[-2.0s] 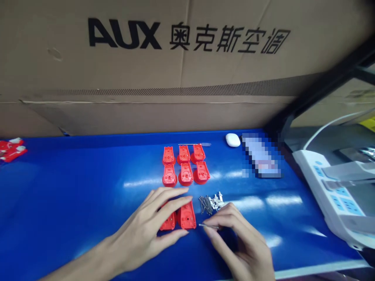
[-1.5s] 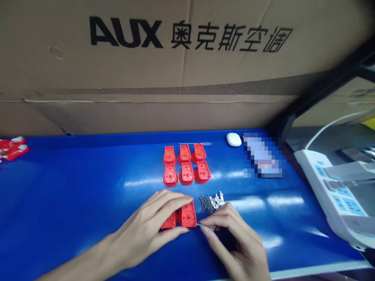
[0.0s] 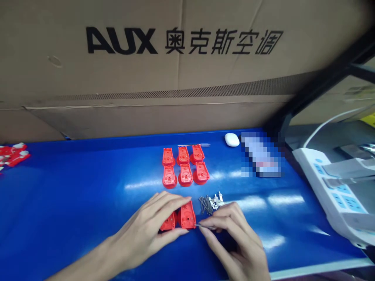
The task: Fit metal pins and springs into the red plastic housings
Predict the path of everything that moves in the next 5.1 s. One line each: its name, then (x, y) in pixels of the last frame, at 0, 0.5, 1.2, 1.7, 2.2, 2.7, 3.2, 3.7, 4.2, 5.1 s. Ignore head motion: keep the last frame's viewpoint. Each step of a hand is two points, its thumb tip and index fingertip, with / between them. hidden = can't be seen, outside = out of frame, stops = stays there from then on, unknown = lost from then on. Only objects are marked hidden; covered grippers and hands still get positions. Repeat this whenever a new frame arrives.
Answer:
red plastic housing: (187, 216) (188, 216) (187, 216) (190, 221) (183, 227) (184, 229) (186, 232) (186, 233) (185, 231) (182, 227)
thin metal spring: (201, 226) (201, 226) (204, 231) (205, 232) (196, 226) (195, 227) (196, 229) (198, 230) (201, 231) (196, 227)
left hand: (183, 231)/(190, 201) (183, 231)/(190, 203) (183, 231)/(191, 202) (186, 230)/(195, 207) (179, 228)/(192, 213) (180, 229)/(193, 217) (182, 233)/(195, 220) (183, 236)/(196, 225) (182, 232)/(193, 221) (182, 236)/(188, 221)
right hand: (208, 230)/(203, 227) (209, 229)/(203, 227) (211, 231)/(211, 242) (216, 235)/(212, 236) (210, 235)/(202, 232) (211, 234)/(201, 231) (207, 236)/(199, 235) (204, 233)/(202, 243) (203, 235)/(196, 231) (209, 241)/(204, 231)

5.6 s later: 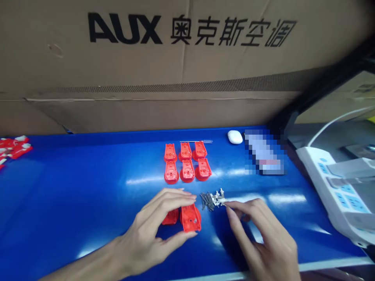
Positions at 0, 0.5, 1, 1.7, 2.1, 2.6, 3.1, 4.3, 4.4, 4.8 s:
red plastic housing: (190, 219) (187, 210) stops
thin metal spring: (195, 221) (191, 211) (192, 211) (192, 211) (192, 211) (192, 211) (192, 211) hidden hidden hidden
flat-headed metal pin: hidden hidden (220, 191) (197, 233) (195, 232) (196, 231) (193, 239) (197, 211) (197, 211) (194, 214)
left hand: (190, 233)/(194, 204) (186, 218)/(192, 197) (186, 220)/(193, 206) (187, 233)/(193, 224) (189, 232)/(192, 228) (184, 229)/(192, 230) (179, 236)/(189, 238) (189, 210)/(195, 212) stops
right hand: (232, 218)/(227, 209) (232, 210)/(229, 201) (221, 191)/(225, 191) (203, 242)/(201, 240) (206, 240)/(199, 237) (200, 238)/(195, 230) (191, 246)/(194, 242) (201, 214)/(199, 209) (202, 215)/(200, 210) (203, 221)/(194, 216)

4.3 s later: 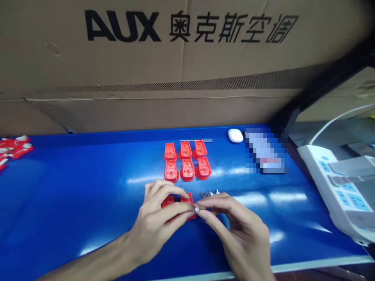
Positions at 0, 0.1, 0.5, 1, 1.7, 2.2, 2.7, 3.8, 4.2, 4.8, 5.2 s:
left hand: (189, 208)/(195, 210) (190, 209)/(195, 211) (187, 207)/(195, 212) (188, 208)/(194, 212) (189, 211)/(195, 213) (187, 209)/(194, 212) (185, 211)/(192, 204) (188, 219)/(191, 199) stops
right hand: (201, 212)/(199, 208) (202, 213)/(200, 209) (203, 220)/(194, 215) (208, 223)/(196, 215) (202, 216)/(199, 211) (204, 221)/(191, 214) (199, 222)/(192, 214) (237, 199)/(234, 189) (239, 198)/(236, 188) (237, 199)/(233, 189) (232, 202)/(228, 192)

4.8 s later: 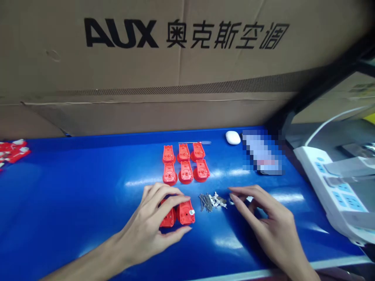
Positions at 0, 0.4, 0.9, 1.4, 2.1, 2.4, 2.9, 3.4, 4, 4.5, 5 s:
small metal ring: hidden hidden hidden hidden hidden hidden hidden hidden (227, 205) (217, 215) (204, 228)
left hand: (185, 223)/(188, 202) (184, 222)/(189, 202) (185, 222)/(188, 201) (179, 227)/(181, 193) (178, 227)/(182, 196) (178, 228)/(181, 196) (179, 230)/(183, 197) (180, 230)/(183, 197) (177, 221)/(180, 193) (182, 254)/(189, 252) (172, 249)/(192, 247)
right hand: (234, 201)/(231, 192) (230, 205)/(226, 195) (228, 211)/(226, 203) (225, 213)/(221, 204) (211, 212)/(204, 205) (210, 209)/(203, 208) (211, 211)/(205, 213) (209, 211)/(206, 211) (229, 208)/(225, 205) (204, 255)/(205, 242) unknown

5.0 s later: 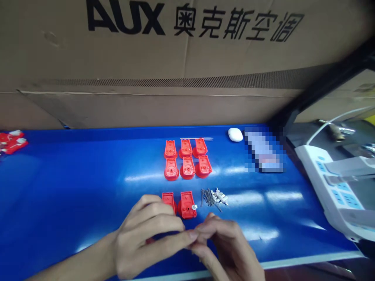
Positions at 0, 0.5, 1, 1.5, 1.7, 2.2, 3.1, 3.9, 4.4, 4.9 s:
red plastic housing: (168, 204) (168, 204) (168, 204) (168, 204) (168, 204) (168, 204) (168, 204) (168, 204) (162, 208) (166, 220)
small metal ring: (207, 221) (192, 235) hidden hidden hidden (187, 209) stops
thin metal spring: (219, 208) (219, 208) hidden hidden hidden (217, 206) (195, 238) (193, 235) (200, 239) hidden
left hand: (175, 241)/(195, 239) (184, 230)/(191, 228) (183, 213)/(188, 191) (181, 212)/(187, 192) (182, 212)/(187, 192) (183, 213)/(187, 192) (185, 246)/(187, 223) (180, 240)/(179, 209) (162, 213)/(165, 198) (168, 216)/(175, 203)

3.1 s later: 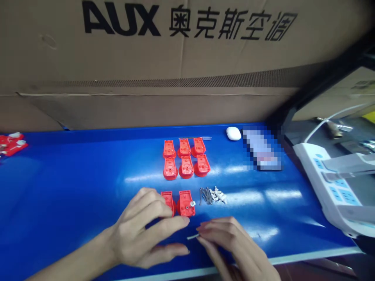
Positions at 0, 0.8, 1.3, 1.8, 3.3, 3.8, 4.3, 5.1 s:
red plastic housing: (168, 203) (168, 203) (160, 207) (163, 219) (167, 226) (169, 229) (171, 229) (161, 211)
thin metal spring: (193, 237) (191, 233) (198, 237) hidden (181, 227) (181, 230) (183, 234) (171, 219)
left hand: (183, 244)/(185, 221) (178, 238)/(177, 208) (160, 212)/(163, 197) (166, 215)/(173, 202) (170, 217)/(173, 216) (173, 223)/(177, 216) (171, 225)/(182, 206) (164, 222)/(173, 201)

